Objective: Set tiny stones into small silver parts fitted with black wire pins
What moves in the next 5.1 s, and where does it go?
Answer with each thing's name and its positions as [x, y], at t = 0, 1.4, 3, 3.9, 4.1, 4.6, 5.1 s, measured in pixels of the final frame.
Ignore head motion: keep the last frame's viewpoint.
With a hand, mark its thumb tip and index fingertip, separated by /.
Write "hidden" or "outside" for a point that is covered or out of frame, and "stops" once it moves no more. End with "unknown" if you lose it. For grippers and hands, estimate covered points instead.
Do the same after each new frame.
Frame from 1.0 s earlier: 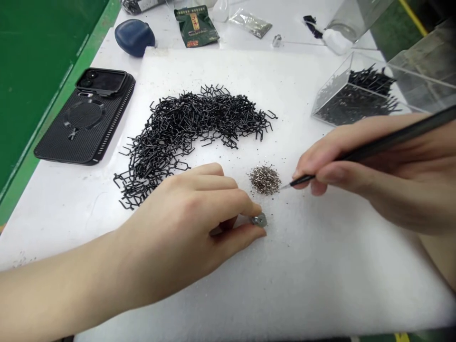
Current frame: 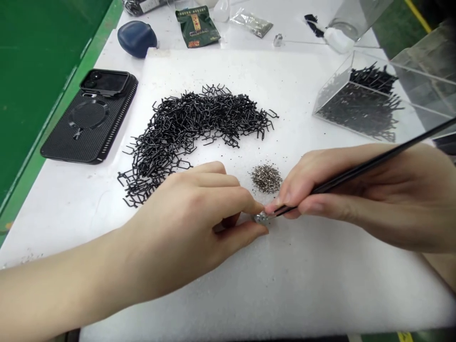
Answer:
black tweezers: hidden [350, 181] hidden [377, 224] [370, 234] stops
small silver metal block: [261, 219] [262, 218] [259, 215] [261, 217] [262, 220] [262, 202] [254, 182]
black wire pin: hidden hidden hidden hidden hidden [268, 114] [305, 78]
left hand: [256, 217]/[253, 224] [257, 219]/[254, 223] [251, 214]/[256, 216] [256, 222]/[264, 224] [253, 232]/[268, 226] [250, 224]/[276, 206] [271, 203]/[274, 176]
right hand: [282, 220]/[289, 213] [282, 221]/[288, 220] [296, 169]/[302, 176] unknown

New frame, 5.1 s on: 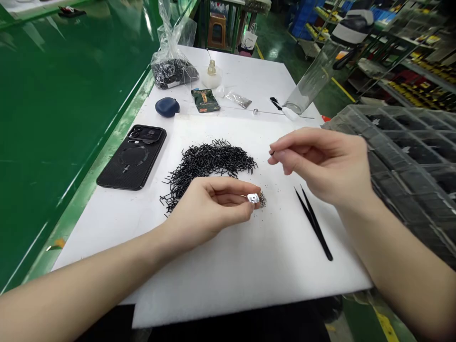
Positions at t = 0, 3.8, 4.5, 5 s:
small silver metal block: [253, 199] hidden [247, 182] [250, 181]
black wire pin: [271, 152] hidden hidden [266, 181]

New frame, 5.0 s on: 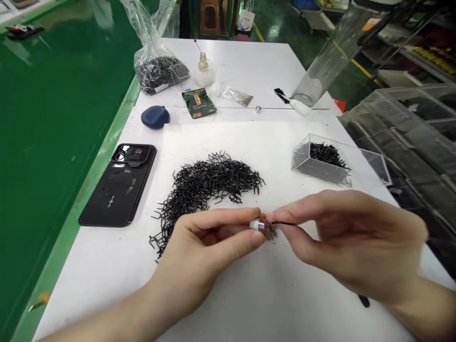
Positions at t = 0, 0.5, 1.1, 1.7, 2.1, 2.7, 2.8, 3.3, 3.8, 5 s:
small silver metal block: [258, 225] [259, 227] [259, 228] [261, 233] [265, 242] [267, 245] [266, 244] [267, 247] [267, 244] [290, 296]
black wire pin: [279, 223] [278, 228] [277, 227] [277, 231] [279, 240] [278, 242] [278, 241] [282, 240] [285, 239] [299, 211]
left hand: [284, 244]/[262, 214] [288, 239]/[263, 217] [284, 246]/[260, 217] [286, 251]/[265, 227] [299, 260]/[270, 235] [297, 261]/[269, 238] [296, 261]/[268, 238] [300, 268]/[268, 240] [302, 272]/[275, 237] [261, 268]/[317, 234]
right hand: [277, 218]/[282, 224] [277, 225]/[284, 232] [278, 221]/[277, 236] [281, 225]/[283, 245] [285, 234]/[289, 256] [285, 236]/[286, 262] [282, 237]/[287, 261] [278, 236]/[294, 256] [278, 236]/[297, 255] [283, 215]/[317, 209]

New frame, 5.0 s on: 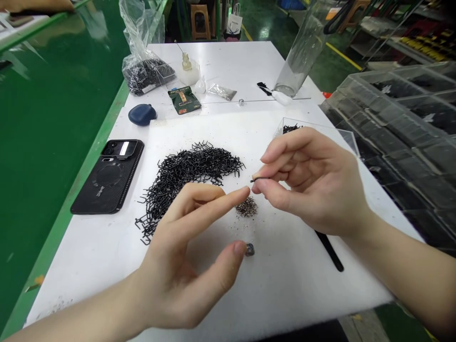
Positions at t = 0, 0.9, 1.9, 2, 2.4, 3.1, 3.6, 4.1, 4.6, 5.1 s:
black tweezers: [322, 237] [322, 237] [322, 237] [322, 237] [388, 227] [313, 176] [308, 181] [304, 187] [297, 208] [293, 213]
small silver metal block: [249, 250] [249, 250] [249, 247] [248, 249] [246, 249] [246, 243] [246, 244] [245, 237] stops
left hand: [232, 236]/[265, 189] [218, 219]/[266, 190] [241, 242]/[256, 245] [242, 243]/[254, 246] [246, 248]/[248, 249] [240, 240]/[244, 249] [241, 239]/[241, 251] [241, 234]/[240, 246] stops
right hand: [250, 187]/[268, 171] [250, 190]/[279, 182] [323, 148]/[320, 147] [303, 192]/[308, 181] [320, 171]/[299, 177] [261, 200]/[257, 198] [260, 200]/[259, 204] [260, 210]/[261, 210] [260, 233]/[255, 237] [261, 240]/[256, 241]

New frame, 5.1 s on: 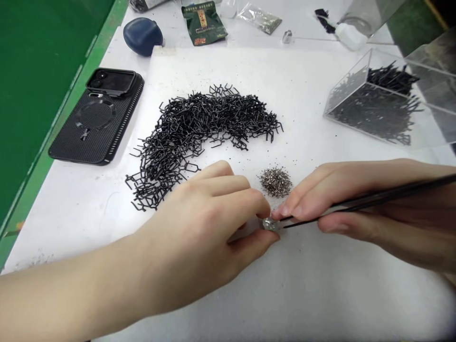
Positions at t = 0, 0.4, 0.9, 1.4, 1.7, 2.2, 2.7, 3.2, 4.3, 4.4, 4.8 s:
black tweezers: [370, 202] [378, 196] [380, 197] [375, 205] [371, 204] [367, 231] [366, 223] [364, 205] stops
left hand: [266, 217]/[260, 228] [264, 224]/[266, 237] [260, 216]/[266, 218] [253, 213]/[259, 212] [255, 214]/[259, 211] [256, 211]/[258, 210] [255, 210]/[258, 212] [255, 210]/[260, 212] [254, 210]/[258, 214] [253, 210]/[259, 213] [254, 211]/[261, 211]
right hand: [299, 232]/[296, 234] [290, 228]/[298, 234] [295, 227]/[298, 234] [294, 229]/[292, 233] [293, 228]/[293, 230] [309, 244]/[291, 241] [305, 244]/[289, 236] [296, 225]/[289, 227] [297, 217]/[293, 225] [298, 218]/[294, 228] [301, 216]/[295, 224]

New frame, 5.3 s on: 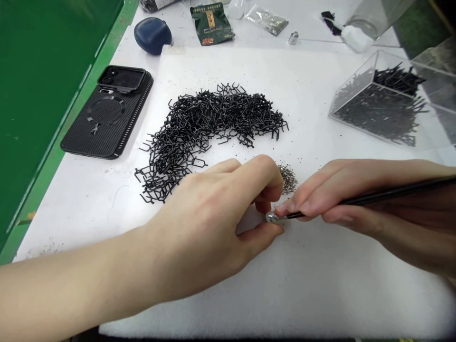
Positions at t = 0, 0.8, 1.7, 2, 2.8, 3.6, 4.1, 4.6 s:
right hand: [306, 211]/[300, 220] [305, 221]/[301, 221] [305, 220]/[300, 220] [311, 226]/[306, 225] [305, 223]/[300, 228] [303, 223]/[297, 224] [302, 223]/[302, 226] [306, 229]/[298, 226]

